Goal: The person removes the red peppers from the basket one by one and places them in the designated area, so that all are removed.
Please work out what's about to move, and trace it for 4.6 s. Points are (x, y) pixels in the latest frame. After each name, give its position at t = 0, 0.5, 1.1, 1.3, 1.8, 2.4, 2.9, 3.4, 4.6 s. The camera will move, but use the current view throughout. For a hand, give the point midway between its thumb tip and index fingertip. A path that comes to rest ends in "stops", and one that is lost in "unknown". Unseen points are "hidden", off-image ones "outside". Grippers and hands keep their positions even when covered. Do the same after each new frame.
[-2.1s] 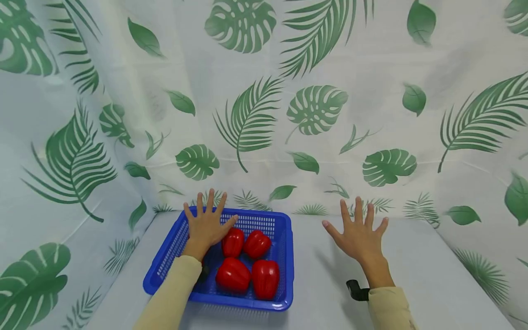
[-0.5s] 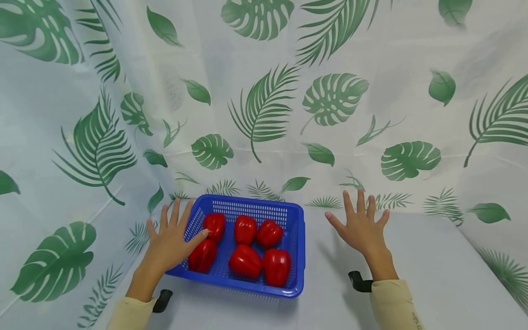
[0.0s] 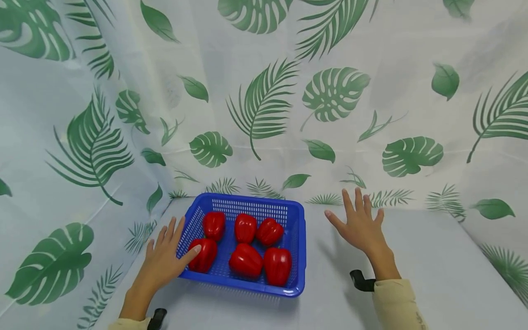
red bell pepper: (270, 232) (270, 232) (270, 232) (270, 232) (270, 232) (270, 232) (270, 232) (267, 231) (260, 237)
right hand: (343, 202) (338, 199) (312, 200) (303, 199) (286, 194) (273, 207) (271, 220) (270, 225) (274, 226)

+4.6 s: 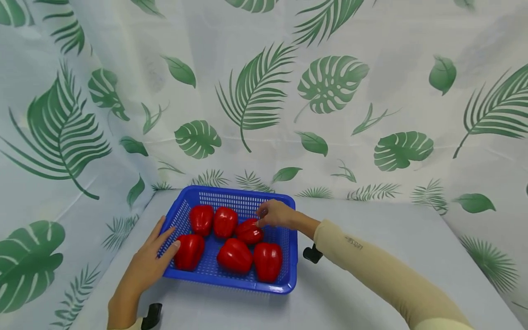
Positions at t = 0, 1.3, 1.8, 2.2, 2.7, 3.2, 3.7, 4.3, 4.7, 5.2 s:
red bell pepper: (250, 232) (248, 222) (258, 214) (276, 208) (303, 206) (321, 214) (318, 231) (313, 233) stops
right hand: (265, 220) (259, 216) (271, 208) (290, 202) (318, 200) (336, 208) (330, 224) (325, 224) (324, 219) (330, 192)

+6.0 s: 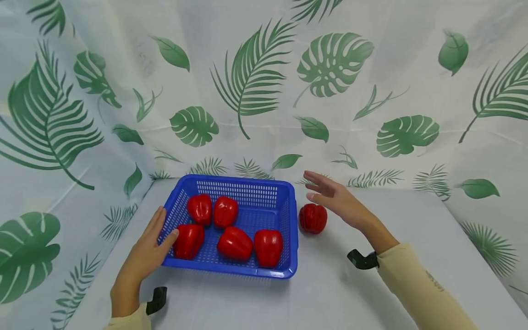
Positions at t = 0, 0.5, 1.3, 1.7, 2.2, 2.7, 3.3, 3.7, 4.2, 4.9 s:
red bell pepper: (268, 247) (268, 247) (268, 247) (268, 247) (266, 248) (266, 250) (261, 246) (259, 237) (266, 232) (284, 229)
right hand: (313, 184) (295, 201) (275, 229) (274, 236) (275, 240) (272, 244) (268, 241) (268, 229) (278, 223) (297, 218)

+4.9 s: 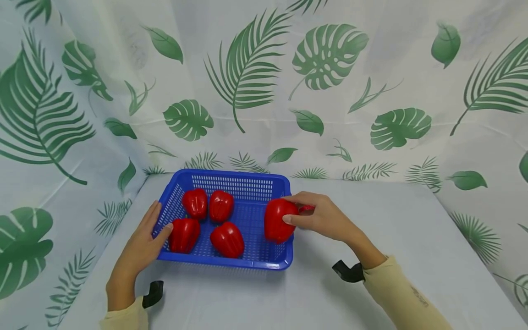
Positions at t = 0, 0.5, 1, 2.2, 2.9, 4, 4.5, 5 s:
red bell pepper: (280, 221) (296, 221) (312, 228) (313, 248) (311, 254) stops
right hand: (293, 210) (310, 211) (325, 217) (322, 237) (334, 224) (298, 166) (263, 158) (238, 168)

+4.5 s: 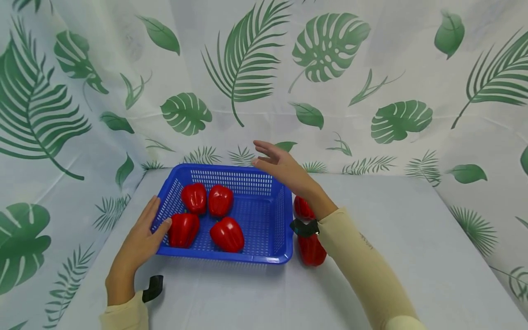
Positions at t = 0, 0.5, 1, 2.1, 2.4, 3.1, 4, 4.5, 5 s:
red bell pepper: (220, 201) (220, 201) (220, 201) (220, 201) (220, 198) (220, 190) (243, 179) (264, 175) (285, 177)
right hand: (262, 152) (238, 162) (229, 180) (230, 194) (230, 191) (231, 182) (253, 170) (276, 166) (299, 169)

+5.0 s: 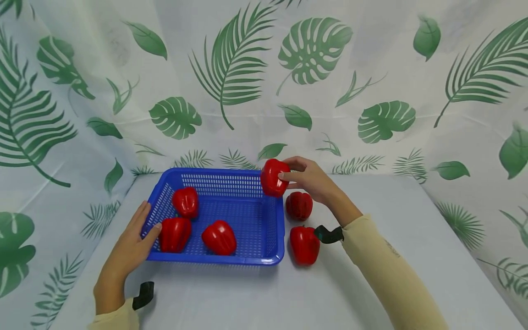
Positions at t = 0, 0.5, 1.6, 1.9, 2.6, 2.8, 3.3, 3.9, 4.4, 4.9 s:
red bell pepper: (275, 178) (297, 179) (333, 193) (332, 200) (330, 207) stops
right hand: (289, 170) (312, 172) (347, 184) (346, 191) (343, 199) (343, 198) (349, 186) (350, 168) (326, 162) (299, 159)

